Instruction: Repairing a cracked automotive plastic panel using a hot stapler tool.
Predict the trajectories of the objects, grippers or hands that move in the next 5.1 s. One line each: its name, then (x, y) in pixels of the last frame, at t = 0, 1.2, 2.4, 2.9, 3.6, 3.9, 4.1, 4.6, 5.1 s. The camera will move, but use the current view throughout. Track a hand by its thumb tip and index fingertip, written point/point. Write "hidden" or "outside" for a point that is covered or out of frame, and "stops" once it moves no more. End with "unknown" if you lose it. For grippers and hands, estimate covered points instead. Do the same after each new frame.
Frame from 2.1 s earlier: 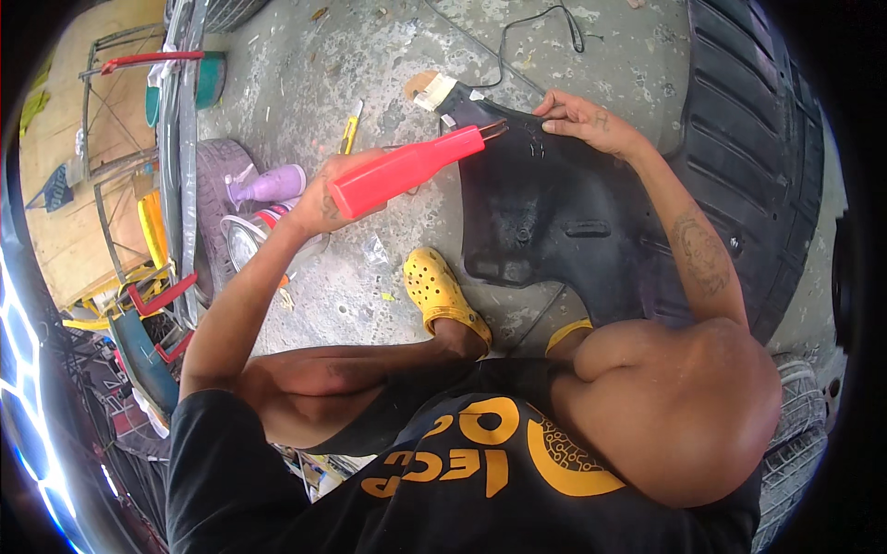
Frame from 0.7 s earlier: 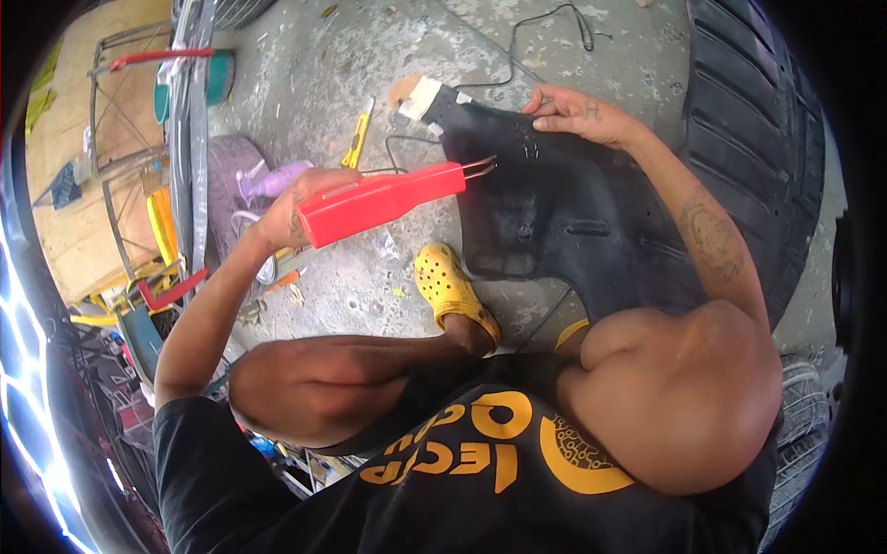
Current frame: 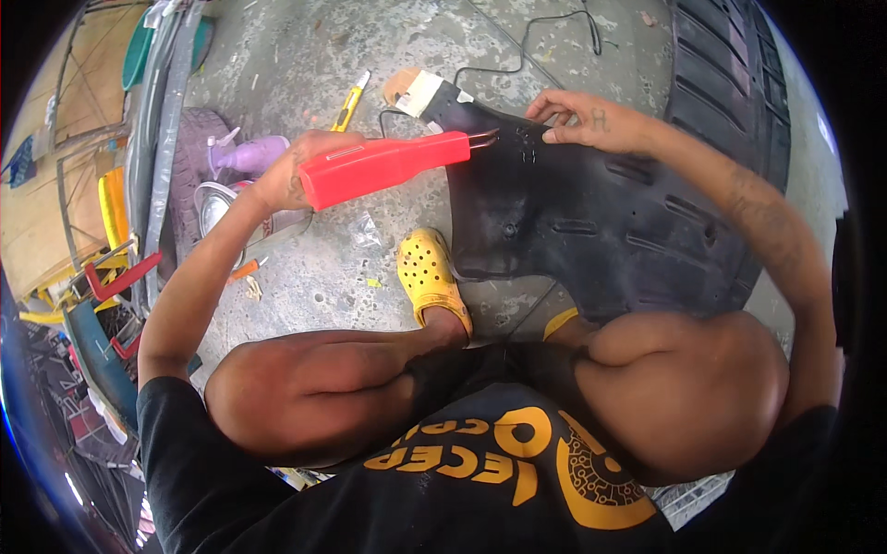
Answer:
red hot stapler gun: (383, 165) (404, 152) (398, 143) (401, 144) (400, 139) (402, 138) stops
left hand: (353, 195)/(364, 156) (375, 172)/(376, 143) (381, 168)/(401, 144) (378, 168)/(396, 145) (380, 153)/(405, 129) (384, 152)/(412, 126) (383, 149)/(411, 124) (378, 150)/(405, 122) (381, 150)/(402, 123)
right hand: (549, 136)/(534, 119) (513, 119)/(517, 130) (513, 118)/(514, 129) (514, 121)/(515, 131) (514, 122)/(519, 134) (513, 122)/(518, 133) (517, 122)/(520, 130) (519, 122)/(515, 128) (523, 123)/(523, 130)

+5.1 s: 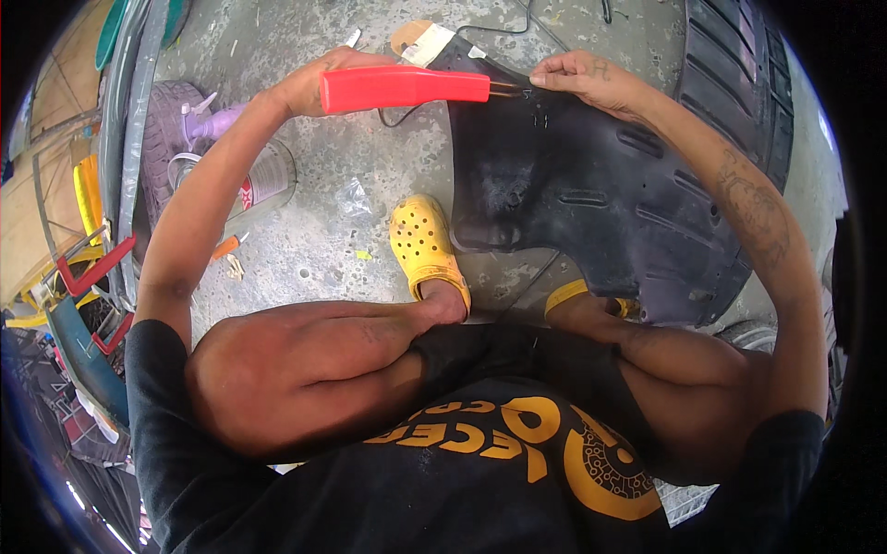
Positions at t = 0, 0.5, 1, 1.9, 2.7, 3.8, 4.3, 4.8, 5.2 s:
right hand: (533, 80)/(531, 88) (536, 83)/(533, 86) (535, 86)/(535, 92) (540, 82)/(541, 91) (551, 98)/(547, 93) stops

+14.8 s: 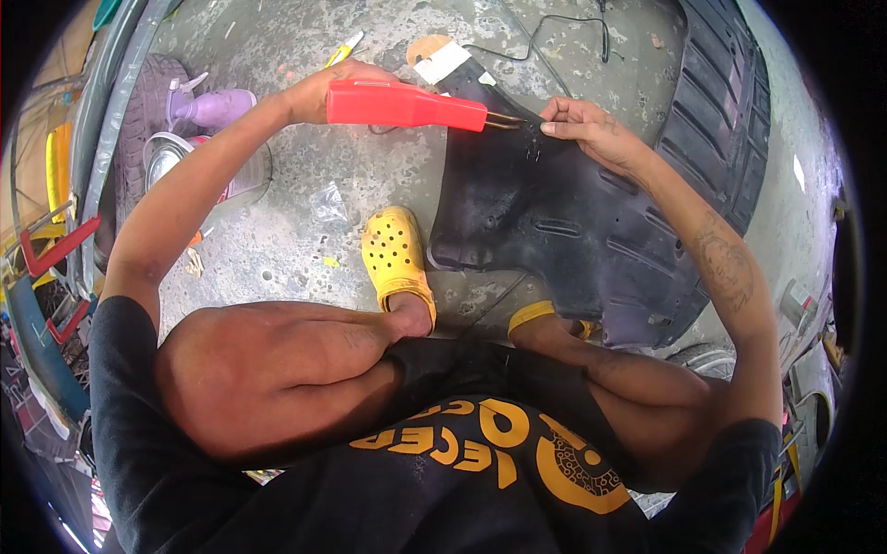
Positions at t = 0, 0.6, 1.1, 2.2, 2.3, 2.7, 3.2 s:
red hot stapler gun: (403, 107) (398, 107) (309, 28) (325, 56) stops
left hand: (378, 122)/(402, 99) (373, 125)/(396, 97) (349, 55)/(353, 37) (310, 95)/(309, 53) stops

